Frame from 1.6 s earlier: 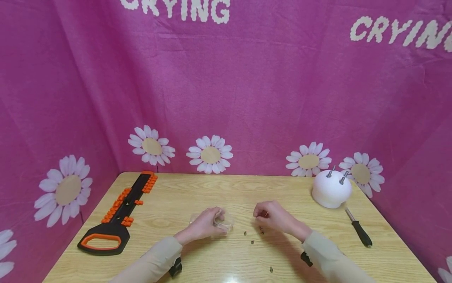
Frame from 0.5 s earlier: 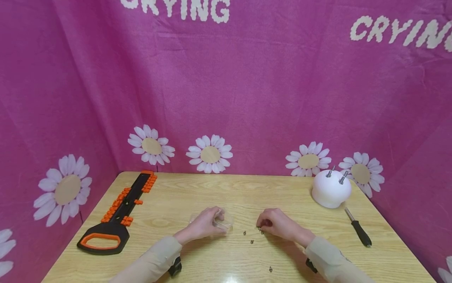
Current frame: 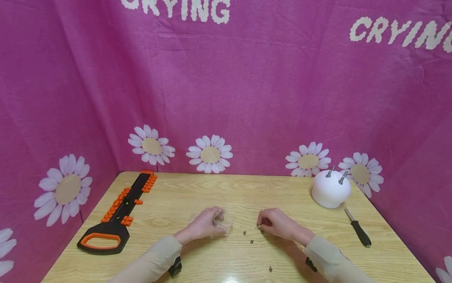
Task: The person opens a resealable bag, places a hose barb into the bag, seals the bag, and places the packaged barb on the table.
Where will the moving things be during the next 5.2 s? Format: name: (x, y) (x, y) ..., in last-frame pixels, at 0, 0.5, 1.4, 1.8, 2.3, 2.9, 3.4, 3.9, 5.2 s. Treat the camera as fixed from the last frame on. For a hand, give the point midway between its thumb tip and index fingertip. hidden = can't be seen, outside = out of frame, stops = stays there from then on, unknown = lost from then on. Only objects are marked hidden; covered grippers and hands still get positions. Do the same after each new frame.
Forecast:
small metal hose barb: (258, 226) (252, 218) (228, 216) hidden hidden hidden hidden hidden hidden
small metal hose barb: (262, 232) (262, 232) (262, 232) (262, 232) (262, 232) (262, 232) (260, 229) (252, 224) (228, 219)
right hand: (260, 222) (254, 215) (233, 212) (245, 214) (261, 224) (263, 227) (262, 225) (254, 220) (232, 215)

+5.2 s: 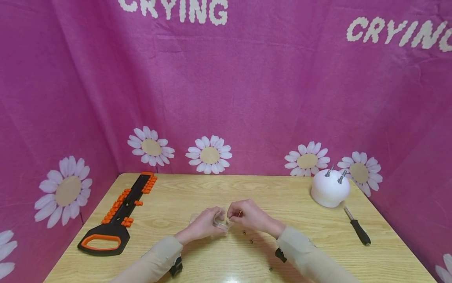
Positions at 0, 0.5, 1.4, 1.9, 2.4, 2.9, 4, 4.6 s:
small metal hose barb: (244, 233) (244, 233) (244, 232) (244, 232) (242, 227) (238, 217) hidden hidden
right hand: (232, 215) (241, 214) (247, 230) (245, 229) (245, 223) (241, 213) (241, 216) (252, 233)

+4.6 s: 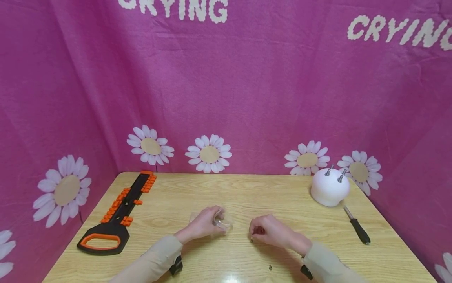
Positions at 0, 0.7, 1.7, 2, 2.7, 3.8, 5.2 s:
small metal hose barb: (251, 241) (250, 240) (247, 223) (240, 218) (228, 215) hidden hidden
right hand: (252, 233) (251, 237) (249, 219) (242, 214) (231, 211) (263, 242) (268, 261)

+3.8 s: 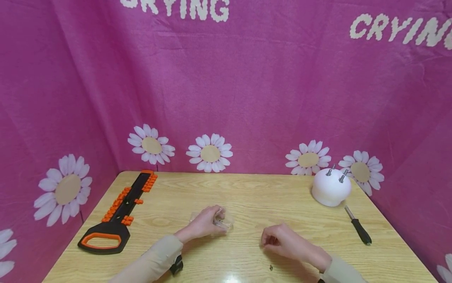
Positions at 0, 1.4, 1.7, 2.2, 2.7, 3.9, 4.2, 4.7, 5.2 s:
small metal hose barb: (271, 267) (269, 266) (265, 260) (260, 241) (249, 223) (228, 216) hidden hidden hidden
right hand: (264, 242) (269, 261) (266, 255) (262, 237) (251, 220) (232, 210) (232, 211) (237, 213) (240, 220)

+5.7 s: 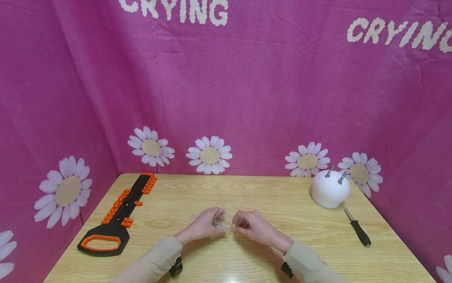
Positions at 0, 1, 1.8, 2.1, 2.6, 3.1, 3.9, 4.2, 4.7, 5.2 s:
clear resealable bag: (219, 224) (219, 224) (217, 226) (214, 227) (214, 231) (219, 228) (227, 219) stops
left hand: (229, 220) (229, 220) (225, 216) (224, 207) (224, 205) (221, 201) stops
right hand: (237, 223) (234, 224) (235, 225) (235, 223) (238, 218) (240, 211) (245, 195) (245, 196) (244, 197) (241, 198)

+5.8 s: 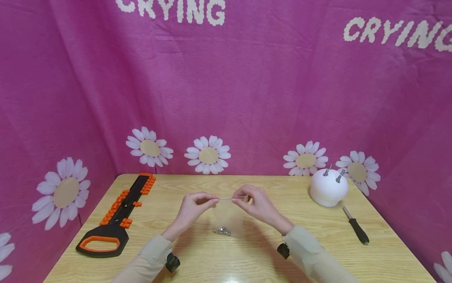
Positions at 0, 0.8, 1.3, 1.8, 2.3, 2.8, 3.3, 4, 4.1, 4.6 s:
clear resealable bag: (228, 217) (228, 217) (229, 217) (229, 216) (227, 216) (226, 216) (225, 215) (220, 214) (218, 215) (215, 212)
left hand: (221, 197) (222, 198) (223, 197) (222, 197) (221, 197) (220, 197) (218, 196) (213, 195) (212, 194) (210, 189)

